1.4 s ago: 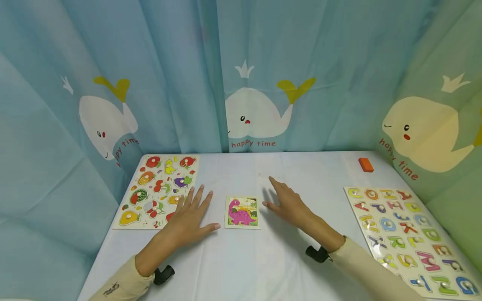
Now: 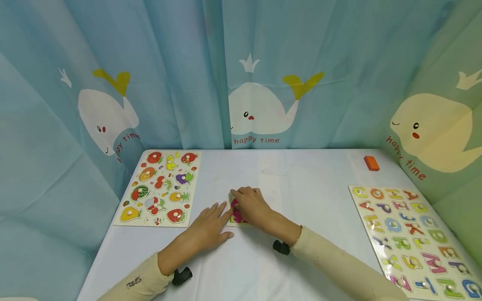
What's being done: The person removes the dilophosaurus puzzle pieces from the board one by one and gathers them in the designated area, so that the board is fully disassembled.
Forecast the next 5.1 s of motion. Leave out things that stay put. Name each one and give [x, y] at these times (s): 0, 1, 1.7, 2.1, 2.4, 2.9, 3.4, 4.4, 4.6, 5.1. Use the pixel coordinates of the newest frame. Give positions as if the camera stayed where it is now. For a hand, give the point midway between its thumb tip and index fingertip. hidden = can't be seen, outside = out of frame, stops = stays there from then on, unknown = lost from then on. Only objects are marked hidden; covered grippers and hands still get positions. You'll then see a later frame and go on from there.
puzzle piece with pink dinosaur head: [234, 201] [234, 201] [235, 200] [235, 200] [236, 199] [236, 199] [244, 191] [279, 192] stops
right hand: [242, 200] [244, 199] [243, 200] [243, 202] [243, 202] [243, 201] [253, 189] [288, 189] [287, 189] [280, 187]

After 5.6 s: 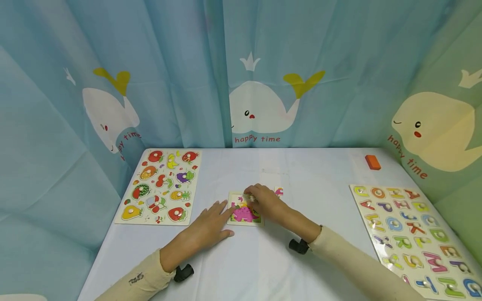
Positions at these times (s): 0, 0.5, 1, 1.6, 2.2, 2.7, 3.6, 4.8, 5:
pale puzzle piece with pink tab: [242, 199] [242, 199] [243, 198] [244, 198] [244, 198] [244, 198] [276, 182] [294, 190] [297, 191]
right hand: [256, 200] [255, 200] [254, 202] [254, 203] [254, 199] [253, 198] [290, 181] [288, 187] [271, 195]

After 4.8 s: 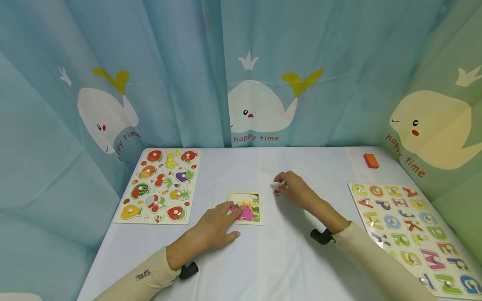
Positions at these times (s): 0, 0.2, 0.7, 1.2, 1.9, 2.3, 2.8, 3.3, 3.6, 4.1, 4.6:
puzzle corner piece with green foliage: [255, 198] [255, 198] [255, 198] [253, 198] [255, 199] [255, 197] [265, 194] [313, 190] stops
left hand: [250, 222] [250, 222] [250, 222] [252, 222] [256, 223] [260, 224] [260, 224] [260, 224] [260, 224] [258, 224] [248, 225]
right hand: [287, 186] [270, 194] [264, 200] [262, 200] [262, 201] [263, 199] [277, 191] [323, 187] [325, 190] [316, 186] [256, 198]

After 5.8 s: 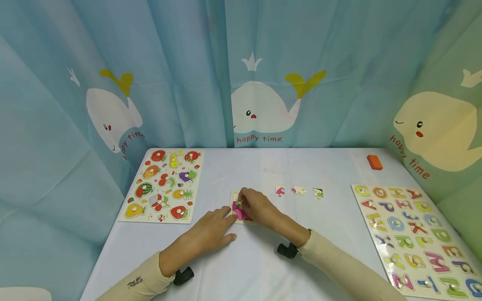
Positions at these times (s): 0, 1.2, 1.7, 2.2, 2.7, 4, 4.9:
pink and green puzzle edge piece: [236, 207] [278, 202] stops
pink and orange puzzle piece: [247, 207] [247, 207] [247, 207] [247, 207] [246, 206] [247, 204] [301, 200]
right hand: [249, 206] [292, 202] [286, 199] [262, 200] [257, 206] [256, 202] [312, 195]

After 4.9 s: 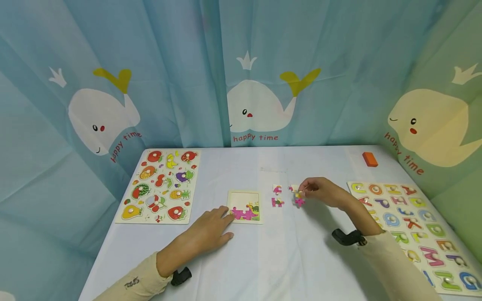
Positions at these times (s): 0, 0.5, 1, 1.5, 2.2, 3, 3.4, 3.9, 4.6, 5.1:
yellow and green puzzle edge piece: [254, 207] [254, 207] [254, 207] [254, 207] [254, 206] [254, 205] [265, 194] [314, 196] [317, 206] [318, 206]
right hand: [309, 193] [306, 199] [298, 197] [268, 205] [264, 208] [266, 206] [279, 194] [324, 195] [329, 204] [289, 197]

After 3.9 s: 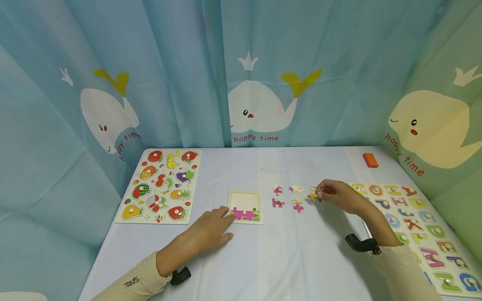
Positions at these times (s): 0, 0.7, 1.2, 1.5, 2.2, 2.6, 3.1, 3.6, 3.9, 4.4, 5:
yellow and green puzzle edge piece: [314, 196] [317, 207] stops
pink and green puzzle corner piece: [237, 215] [237, 215] [237, 215] [237, 215] [235, 214] [236, 213] [236, 213] [240, 211] [262, 199] [280, 213] [278, 217]
right hand: [325, 195] [330, 204] [289, 197] [255, 208] [246, 214] [247, 214] [247, 213] [252, 210] [274, 199] [292, 210] [288, 213]

